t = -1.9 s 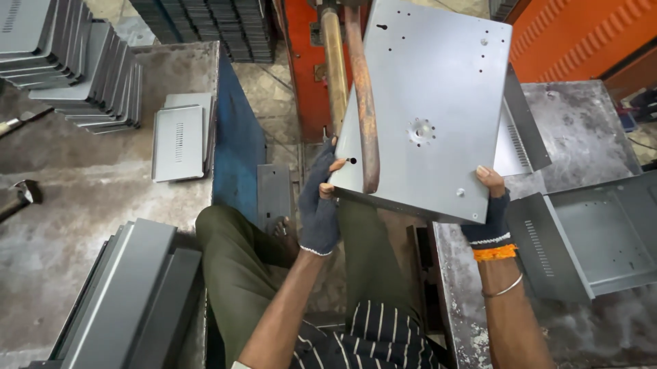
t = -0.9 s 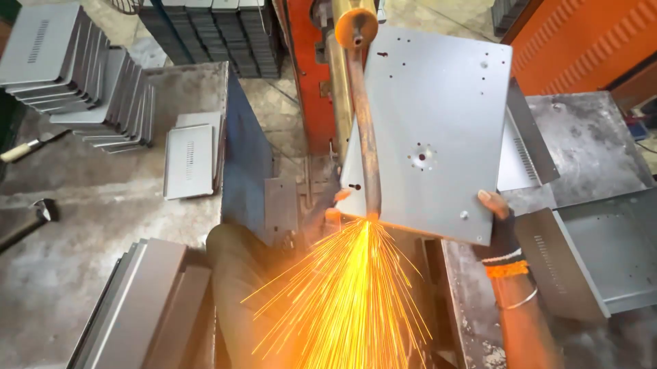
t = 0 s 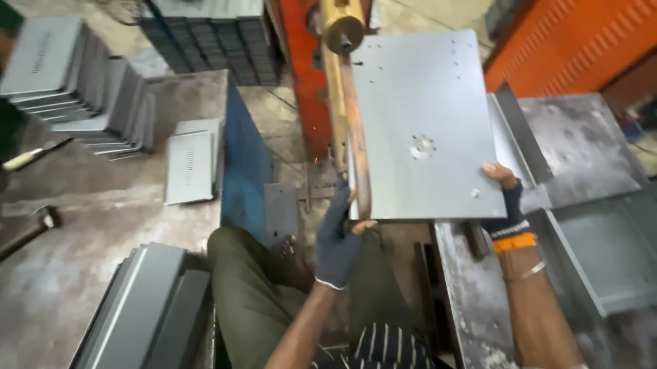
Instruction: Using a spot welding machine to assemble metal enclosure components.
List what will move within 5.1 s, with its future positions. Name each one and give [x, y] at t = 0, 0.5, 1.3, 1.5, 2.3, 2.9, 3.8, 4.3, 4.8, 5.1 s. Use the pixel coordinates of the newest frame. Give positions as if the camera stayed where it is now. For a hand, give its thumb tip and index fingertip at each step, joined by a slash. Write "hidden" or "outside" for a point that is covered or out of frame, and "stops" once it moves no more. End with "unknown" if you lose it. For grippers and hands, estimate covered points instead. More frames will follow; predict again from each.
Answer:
grey metal enclosure with vented end: [423, 131] [388, 119] [354, 127] [342, 126] [406, 159] [371, 201] [455, 172] [458, 184] [443, 148] [446, 153]
left hand: [365, 220]/[353, 188] [328, 209]/[307, 175] [286, 205]/[272, 181] [273, 203]/[260, 178] [340, 209]/[311, 190] [349, 179]/[318, 145] [359, 215]/[341, 160] [363, 233]/[343, 177] [354, 187]/[333, 134] [296, 171]/[337, 147]
right hand: [486, 164]/[474, 161] [451, 171]/[443, 159] [408, 175]/[400, 172] [401, 172]/[388, 165] [421, 205]/[425, 192] [383, 148]/[391, 156] [403, 148]/[425, 164] [410, 167]/[428, 179] [397, 124]/[417, 140] [394, 132]/[416, 147]

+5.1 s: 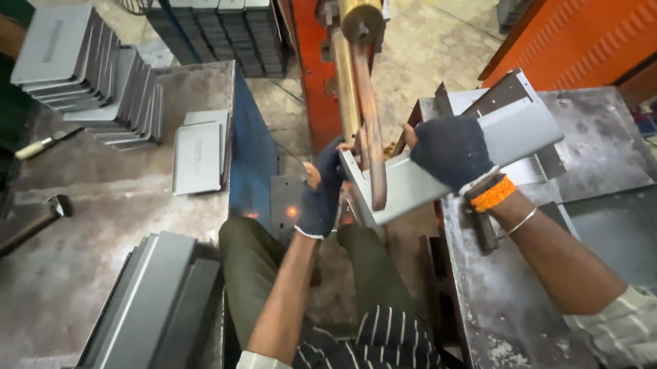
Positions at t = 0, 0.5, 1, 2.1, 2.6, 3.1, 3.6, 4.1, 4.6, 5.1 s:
grey metal enclosure with vented end: [454, 154] [458, 161] [356, 274] [271, 169] [274, 169] [275, 178] [286, 154] [284, 161] [283, 170] [295, 262]
left hand: [304, 167]/[345, 145] [306, 170]/[343, 153] [281, 256]/[301, 244] [335, 153]/[314, 165] [340, 159]/[321, 165] [337, 165]/[322, 168] [354, 147]/[334, 146] [358, 150]/[334, 151] [346, 153]/[325, 162] [351, 231]/[332, 246]
right hand: [402, 132]/[423, 147] [401, 145]/[426, 160] [440, 237]/[437, 256] [370, 220]/[382, 171] [372, 218]/[386, 175] [373, 218]/[382, 178] [392, 175]/[389, 153] [392, 177]/[389, 156] [397, 187]/[391, 166] [407, 285]/[405, 220]

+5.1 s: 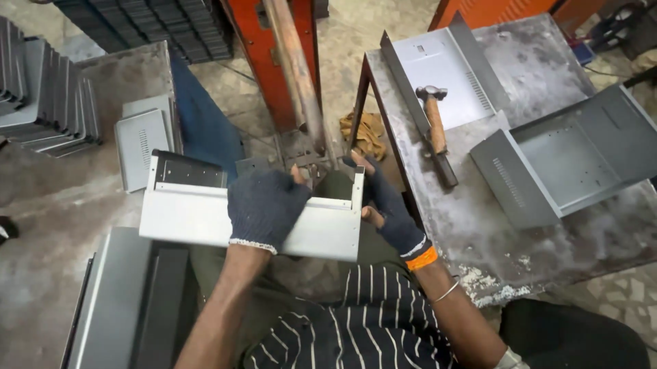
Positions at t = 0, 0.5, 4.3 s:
grey metal enclosure with vented end: [251, 210] [340, 242] [537, 177]
left hand: [303, 171]/[288, 191] [394, 200]/[367, 224] [170, 338]/[142, 341]
right hand: [361, 210]/[355, 154] [452, 157]/[416, 178] [391, 247]/[391, 239]

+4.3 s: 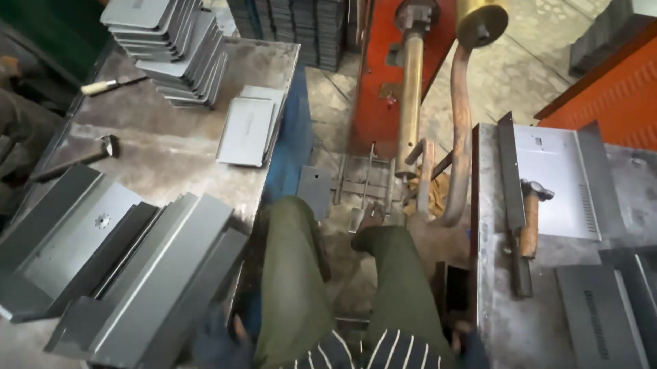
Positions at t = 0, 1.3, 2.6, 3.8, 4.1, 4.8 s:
grey folded metal enclosure body: [154, 277] [351, 119] [634, 140] [497, 207] [499, 198] [507, 171]
small grey vented end panel: [246, 131] [273, 129] [298, 189] [383, 232] [383, 218] [386, 195]
left hand: [226, 313]/[206, 303] [263, 118]/[258, 106] [303, 206]/[329, 212] [382, 229]/[406, 235] [384, 214]/[408, 215] [450, 292]/[401, 195]
right hand: [453, 342]/[455, 334] [332, 177]/[384, 150] [581, 235]/outside [487, 284]/[475, 266] [452, 290]/[477, 269] [484, 253]/[480, 235]

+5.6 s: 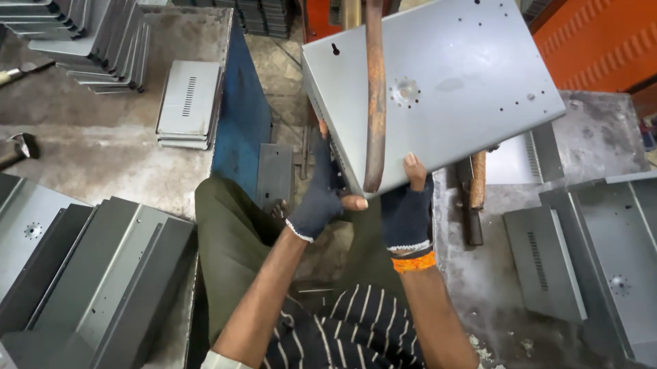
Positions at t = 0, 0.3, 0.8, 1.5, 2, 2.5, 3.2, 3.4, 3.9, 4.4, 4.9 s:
grey folded metal enclosure body: [427, 92] [428, 96] [402, 129] [384, 129] [382, 132] [381, 144] [431, 118] [448, 122] [449, 122] [449, 130] [439, 103]
small grey vented end panel: [326, 128] [327, 130] [335, 169] [347, 224] [353, 230] [358, 236] [400, 214] [417, 220] [403, 215] hidden hidden
left hand: [367, 207]/[320, 124] [366, 212]/[323, 130] [295, 158]/[271, 125] [303, 183]/[288, 144] [301, 183]/[287, 143] [291, 205]/[285, 153] [326, 183]/[342, 155] [340, 183]/[349, 157] [332, 178]/[348, 158] [337, 186]/[355, 168] [369, 195]/[356, 150]
right hand: [415, 165]/[407, 154] [412, 168]/[404, 157] [428, 203]/[414, 192] [439, 191]/[425, 185] [434, 187]/[415, 171] [436, 181]/[413, 160] [484, 165]/[462, 149] [498, 167]/[475, 155] [496, 175]/[477, 169] [501, 185]/[485, 181] [503, 148]/[480, 137]

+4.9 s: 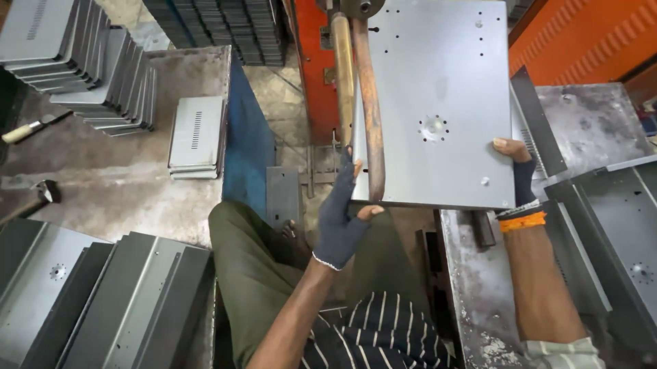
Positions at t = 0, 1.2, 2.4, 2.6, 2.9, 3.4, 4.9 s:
grey folded metal enclosure body: [433, 108] [385, 107] [389, 160] [399, 163] [411, 158] [433, 178] [470, 177]
small grey vented end panel: hidden hidden [355, 214] [362, 207] [355, 208] [353, 199] [365, 213]
left hand: [374, 204]/[357, 161] [297, 189]/[297, 168] [327, 167]/[314, 168] [360, 174]/[334, 156] [326, 172]/[329, 161] [329, 135]/[347, 143] [370, 217]/[350, 156]
right hand: [502, 144]/[478, 136] [450, 151]/[439, 147] [439, 176]/[419, 169] [432, 179]/[415, 171] [437, 174]/[420, 163] [422, 140]/[437, 147] [434, 163]/[448, 164]

